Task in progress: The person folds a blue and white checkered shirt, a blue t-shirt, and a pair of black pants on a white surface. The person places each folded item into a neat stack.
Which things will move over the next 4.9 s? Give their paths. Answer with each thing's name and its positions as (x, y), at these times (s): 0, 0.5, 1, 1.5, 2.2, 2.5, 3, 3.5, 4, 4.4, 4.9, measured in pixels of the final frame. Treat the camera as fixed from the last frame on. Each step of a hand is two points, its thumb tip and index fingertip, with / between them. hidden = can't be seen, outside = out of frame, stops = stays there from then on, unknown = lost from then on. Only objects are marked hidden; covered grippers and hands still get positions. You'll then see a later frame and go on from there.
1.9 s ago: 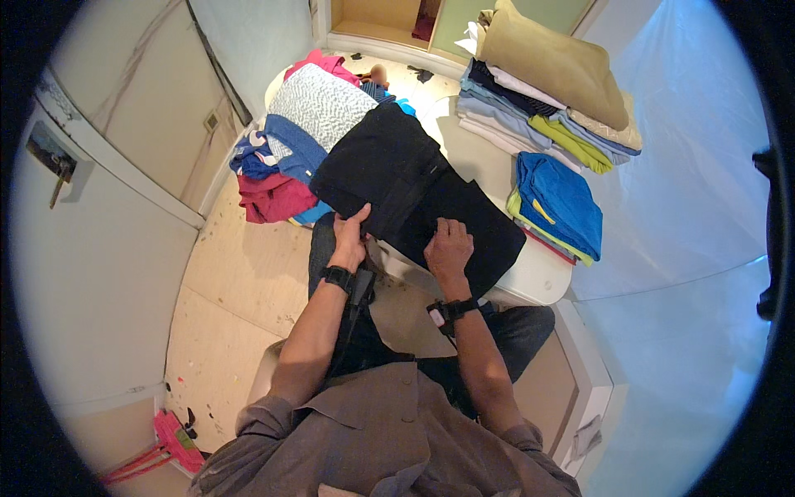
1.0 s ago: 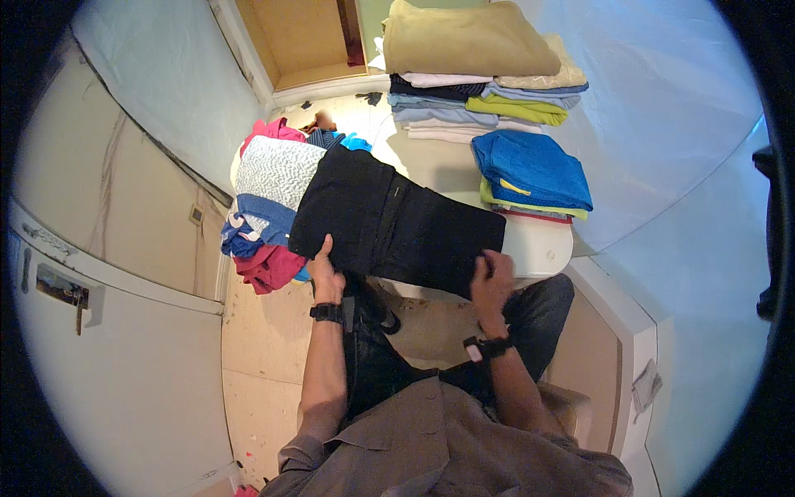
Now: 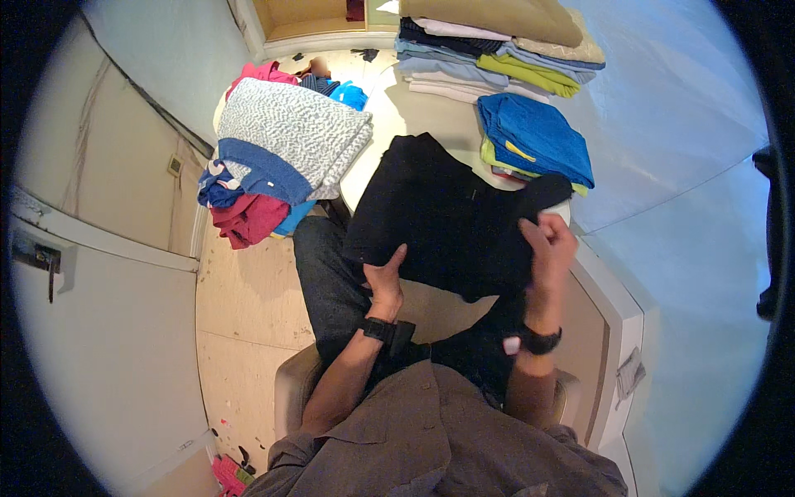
black pants: (447, 221) (428, 200) (409, 213) (402, 212) (402, 207) (404, 203) (411, 205) (406, 202) (394, 196) (398, 194) (389, 193)
left hand: (404, 247)/(380, 234) (375, 256)/(375, 247) (367, 225)/(364, 224) (352, 219)/(357, 222) (350, 216)/(334, 210) (347, 218)/(333, 213) (409, 250)/(399, 247) (410, 244)/(407, 242) (351, 230)/(351, 227) (350, 225)/(355, 223) (340, 230)/(344, 229)
right hand: (520, 222)/(526, 226) (359, 195)/(378, 188) (390, 172)/(385, 157) (376, 158)/(389, 145) (438, 161)/(438, 155) (420, 215)/(431, 195) (477, 218)/(481, 207) (476, 194)/(479, 186) (476, 185)/(483, 179) (468, 195)/(479, 182) (452, 191)/(457, 182)

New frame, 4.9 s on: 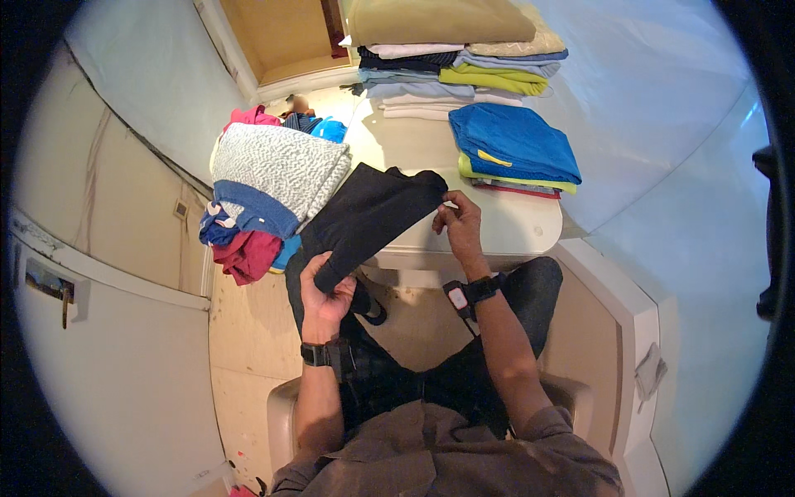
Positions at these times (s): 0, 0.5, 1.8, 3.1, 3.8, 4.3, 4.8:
black pants: (369, 217) (375, 230) (383, 236) (439, 265) outside (493, 26) (495, 6)
left hand: (325, 257)/(328, 255) (353, 267)/(356, 266) (330, 243)/(329, 243) (393, 266)/(400, 267) outside (457, 33)/(433, 24) (453, 25)/(430, 16)
right hand: (434, 209)/(438, 200) (462, 182)/(466, 178) (363, 212)/(363, 187) (481, 279)/(481, 258) outside/(572, 8) (529, 45)/(544, 44) (512, 20)/(531, 10)

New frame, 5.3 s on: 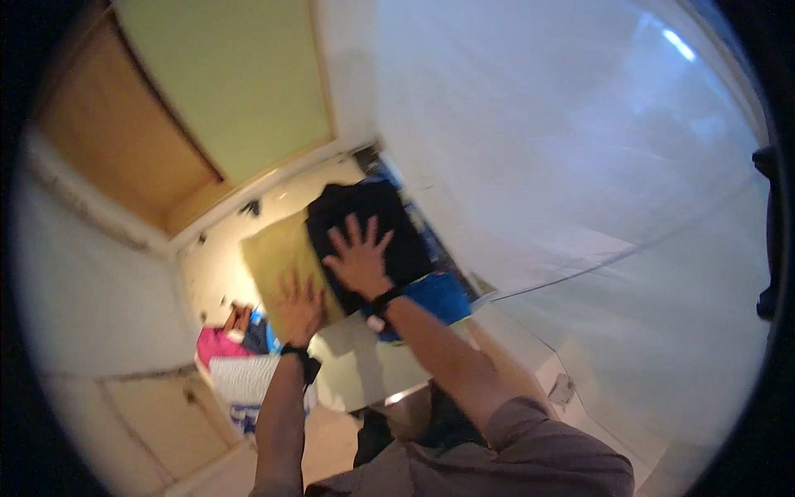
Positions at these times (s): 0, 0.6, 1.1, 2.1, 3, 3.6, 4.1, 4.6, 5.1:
grey-white knit sweater with blue band: (244, 385) (244, 385) (244, 385) (244, 385) (244, 385) (254, 390) (269, 418) (408, 433) (440, 434)
left hand: (319, 292)/(307, 276) (321, 289)/(310, 274) (322, 275)/(315, 263) (328, 282)/(317, 269) (347, 419)/(346, 417) (336, 427)/(334, 424) (318, 421)/(318, 417) (382, 430)/(387, 418) (415, 425)/(423, 421)
right hand: (326, 259)/(333, 229) (329, 256)/(333, 229) (329, 252)/(336, 225) (341, 241)/(347, 213) (371, 406)/(369, 398) (289, 379)/(270, 350) (283, 410)/(269, 386) (439, 408)/(424, 407) (454, 419)/(441, 414)

